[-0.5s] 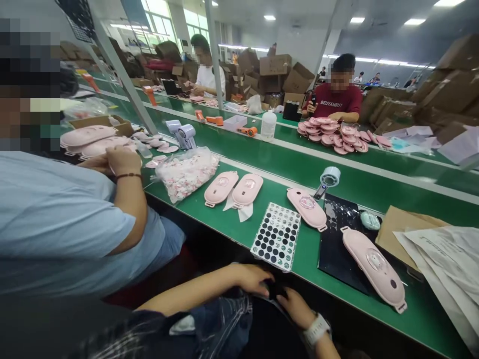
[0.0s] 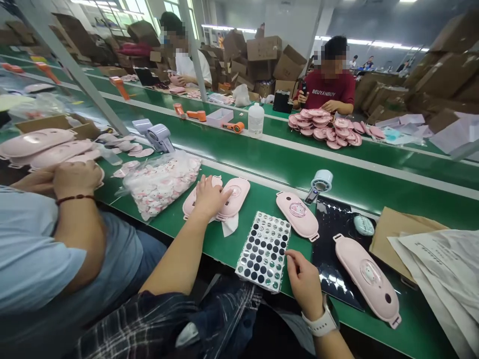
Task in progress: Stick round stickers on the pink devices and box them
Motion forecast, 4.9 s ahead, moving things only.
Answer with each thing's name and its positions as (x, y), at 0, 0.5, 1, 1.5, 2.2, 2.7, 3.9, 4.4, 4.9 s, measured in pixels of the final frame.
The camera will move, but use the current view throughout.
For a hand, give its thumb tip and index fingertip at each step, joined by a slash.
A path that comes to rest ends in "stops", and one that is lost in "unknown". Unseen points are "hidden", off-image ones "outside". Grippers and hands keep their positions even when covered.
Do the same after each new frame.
pink oval device: (235, 195) (245, 192) (250, 222) (261, 226) (258, 230) (256, 230) (260, 230) (263, 231) (265, 235)
sheet of round black stickers: (263, 250) (263, 250) (273, 257) (264, 274) stops
round black sticker: hidden hidden hidden hidden hidden hidden (297, 252) (274, 268) (276, 266)
left hand: (230, 189)/(223, 188) (244, 198)/(235, 181) (238, 214)/(244, 212) (253, 238)/(251, 213) (247, 242)/(246, 222) (247, 237)/(246, 221) (257, 246)/(251, 219) (261, 259)/(250, 222) (257, 257)/(255, 222)
right hand: (291, 255)/(284, 253) (288, 253)/(283, 250) (283, 244)/(275, 243) (274, 242)/(272, 236) (277, 245)/(274, 243) (276, 244)/(276, 241) (294, 253)/(301, 252) (276, 267)/(277, 266) (278, 266)/(279, 266)

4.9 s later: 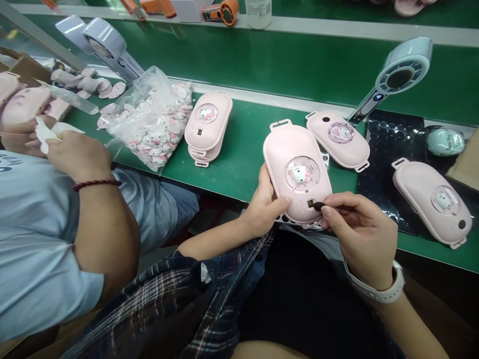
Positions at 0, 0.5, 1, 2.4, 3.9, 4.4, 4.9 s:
pink oval device: (297, 172) (299, 170) (299, 168) (268, 189) (337, 196) (350, 206) (360, 214)
left hand: (293, 199)/(281, 157) (302, 200)/(279, 153) (299, 203)/(283, 160) (253, 163)/(302, 180) (311, 235)/(308, 161) (335, 295)/(387, 233) (330, 290)/(369, 267)
right hand: (322, 206)/(324, 206) (320, 205)/(319, 207) (314, 201)/(331, 187) (305, 238)/(323, 225) (317, 244)/(328, 203) unknown

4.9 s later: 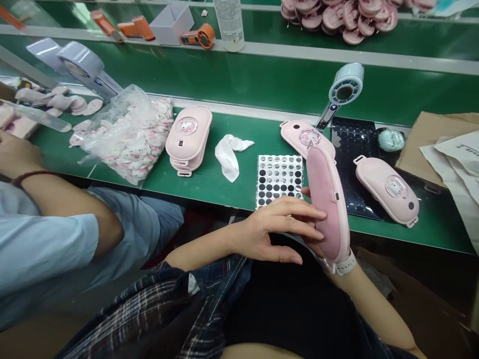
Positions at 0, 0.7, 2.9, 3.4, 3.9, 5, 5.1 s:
pink oval device: (328, 204) (320, 188) hidden hidden hidden hidden hidden
pink oval device: (189, 133) (189, 133) hidden hidden (258, 109) (232, 170) (235, 172)
sheet of round black stickers: (279, 182) (279, 182) (279, 182) (279, 182) (279, 182) (284, 197) (287, 200)
left hand: (303, 272)/(329, 244) (295, 223)/(293, 181) unknown
right hand: (332, 199)/(296, 193) (330, 206)/(324, 181) unknown

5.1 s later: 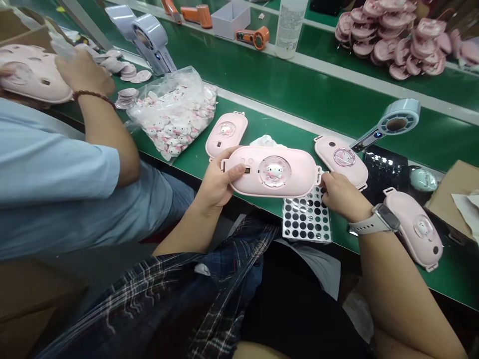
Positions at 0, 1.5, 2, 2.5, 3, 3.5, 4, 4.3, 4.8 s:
pink oval device: (272, 172) (300, 181) (296, 179) (305, 181) (308, 182) (309, 182) (321, 188) (327, 207) (299, 211)
sheet of round black stickers: (307, 211) (306, 223) (310, 197) stops
round black sticker: hidden hidden (329, 210) (317, 217) (316, 218) (314, 218) (320, 230) hidden hidden
left hand: (247, 166)/(245, 148) (286, 205)/(287, 174) (298, 215)/(286, 169) (311, 226)/(290, 174) (314, 229)/(292, 175) (314, 229)/(293, 175) (318, 236)/(307, 182) (330, 238)/(326, 194) (288, 185)/(334, 206)
right hand: (330, 192)/(320, 188) (319, 213)/(322, 217) (331, 209)/(337, 213) (319, 218)/(322, 221) (320, 218)/(321, 223) (318, 215)/(327, 216) (321, 225)/(326, 206) (333, 234)/(345, 222) (351, 285)/(360, 259)

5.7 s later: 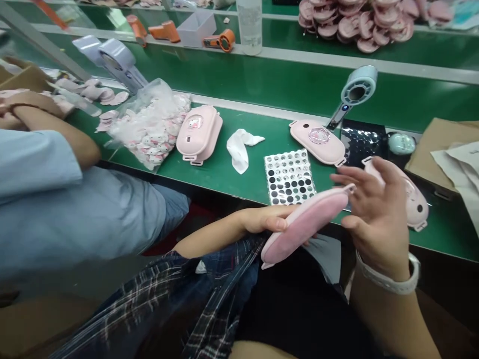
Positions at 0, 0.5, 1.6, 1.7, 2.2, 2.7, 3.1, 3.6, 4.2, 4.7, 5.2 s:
pink oval device: (307, 225) (319, 253) (314, 228) (312, 232) (310, 241) (313, 254) (305, 248) (306, 233) (304, 251) (301, 252) (310, 234)
left hand: (288, 227)/(320, 229) (313, 276)/(338, 234) (321, 223)/(319, 215) (320, 224)/(312, 218) (312, 240)/(313, 232) (312, 260)/(314, 249) (308, 251)/(308, 237) (290, 204)/(294, 203) (305, 240)/(314, 229) (298, 240)/(303, 234) (278, 222)/(282, 204)
right hand: (335, 221)/(361, 166) (351, 239)/(343, 220) (322, 234)/(327, 213) (321, 235)/(322, 219) (310, 245)/(309, 231) (311, 257)/(306, 243) (302, 251)/(304, 235) (304, 256)/(306, 222) (302, 245)/(300, 244) (300, 247)/(296, 244) (317, 269)/(325, 227)

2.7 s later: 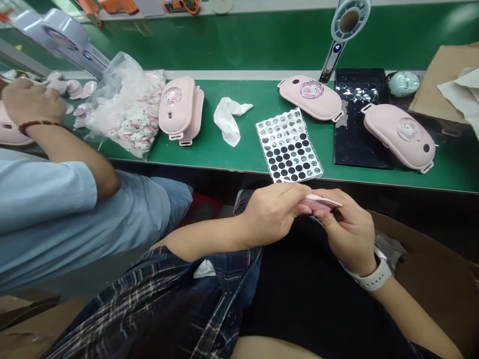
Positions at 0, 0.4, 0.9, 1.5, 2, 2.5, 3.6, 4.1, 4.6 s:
pink oval device: (314, 203) (306, 201) (305, 185) (306, 206) (303, 207) (309, 185) (321, 213) (360, 196) (405, 232)
round black sticker: hidden hidden hidden hidden hidden hidden (342, 201) (369, 186) (433, 228)
left hand: (314, 207)/(315, 198) (309, 201)/(309, 191) (284, 156)/(289, 159) (305, 193)/(314, 183) (298, 195)/(303, 190) (273, 173)/(276, 157) (275, 196)/(300, 184) (344, 212)/(338, 179) (362, 245)/(363, 217)
right hand: (312, 207)/(307, 196) (303, 204)/(304, 191) (306, 207)/(306, 180) (303, 200)/(302, 203) (301, 201)/(298, 204) (320, 219)/(325, 181) (366, 212)/(341, 199) (391, 214)/(376, 189) (449, 240)/(437, 224)

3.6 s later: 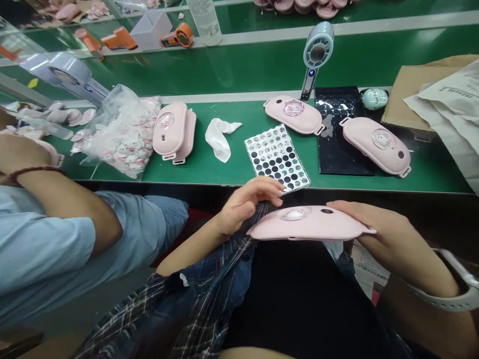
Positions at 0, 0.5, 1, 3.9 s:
pink oval device: (308, 223) (343, 204) (392, 237) hidden
round black sticker: (327, 210) (350, 195) (417, 231) hidden
left hand: (258, 211)/(284, 197) (329, 221)/(323, 188) (352, 253)/(352, 224) (346, 251)/(340, 244)
right hand: (350, 220)/(325, 209) (371, 221)/(357, 196) (431, 243)/(421, 227) unknown

